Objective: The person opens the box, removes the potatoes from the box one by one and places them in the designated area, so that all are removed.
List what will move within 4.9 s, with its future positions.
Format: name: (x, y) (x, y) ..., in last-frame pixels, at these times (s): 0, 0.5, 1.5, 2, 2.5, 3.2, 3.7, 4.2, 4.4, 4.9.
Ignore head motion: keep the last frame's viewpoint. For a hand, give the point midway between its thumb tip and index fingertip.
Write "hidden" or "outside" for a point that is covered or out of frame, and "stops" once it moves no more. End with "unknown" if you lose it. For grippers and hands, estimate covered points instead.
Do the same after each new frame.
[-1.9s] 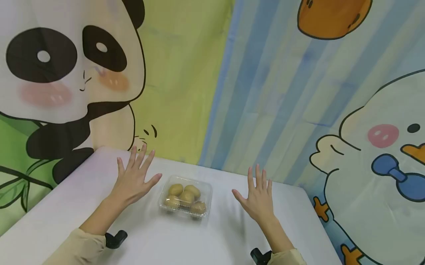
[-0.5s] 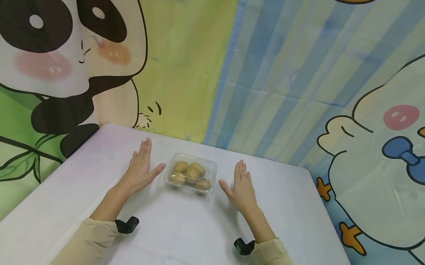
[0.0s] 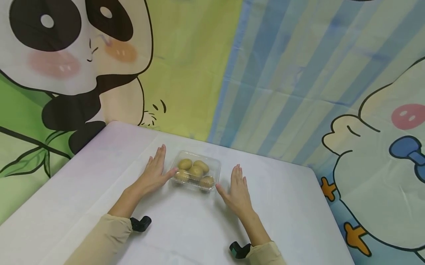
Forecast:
left hand: (168, 158) (170, 164) (175, 170) (176, 171) stops

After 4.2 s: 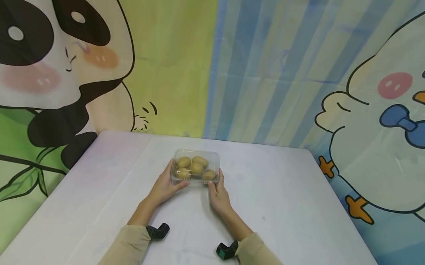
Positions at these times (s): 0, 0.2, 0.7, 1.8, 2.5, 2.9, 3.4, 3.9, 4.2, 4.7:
right hand: (213, 176) (214, 175) (214, 174) (214, 174) (209, 170) (206, 172) (207, 171) (207, 171) (207, 168) (207, 164)

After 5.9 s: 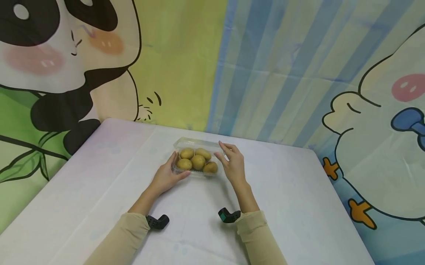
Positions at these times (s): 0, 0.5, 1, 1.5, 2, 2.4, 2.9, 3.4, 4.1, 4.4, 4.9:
clear plastic clamshell box: (198, 157) (199, 155) (199, 151) stops
right hand: (215, 148) (221, 137) (222, 128) (219, 136) (219, 141) (221, 141) (216, 146) (207, 156) (204, 170) stops

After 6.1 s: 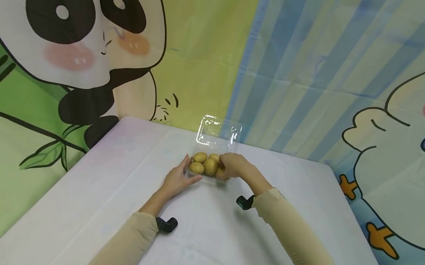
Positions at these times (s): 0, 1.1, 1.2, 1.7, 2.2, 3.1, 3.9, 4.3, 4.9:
small yellow potato: (222, 172) (231, 162) (234, 161) (245, 164) (246, 166) (247, 169) (247, 168) (250, 166) (254, 174)
right hand: (219, 174) (228, 161) (230, 160) (245, 161) (245, 162) (247, 164) (244, 165) (248, 165) (252, 172)

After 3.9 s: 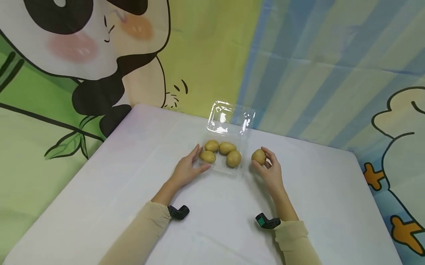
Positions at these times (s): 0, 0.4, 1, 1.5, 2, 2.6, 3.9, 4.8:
small yellow potato: (259, 158) (262, 157) (267, 163) (267, 163) (268, 162) (268, 162) (265, 163) (263, 162)
right hand: (257, 154) (260, 155) (265, 161) stops

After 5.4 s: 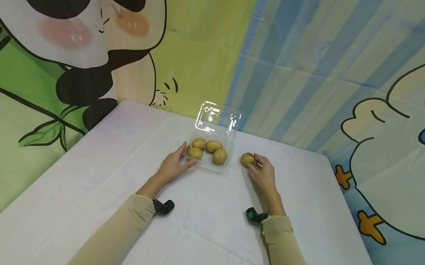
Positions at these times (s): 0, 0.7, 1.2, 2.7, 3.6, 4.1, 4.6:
small yellow potato: (220, 156) (220, 156) (219, 156) (216, 156) (215, 149) stops
right hand: (250, 160) (235, 152) (217, 157) (213, 161) (213, 152) (214, 149) (214, 147)

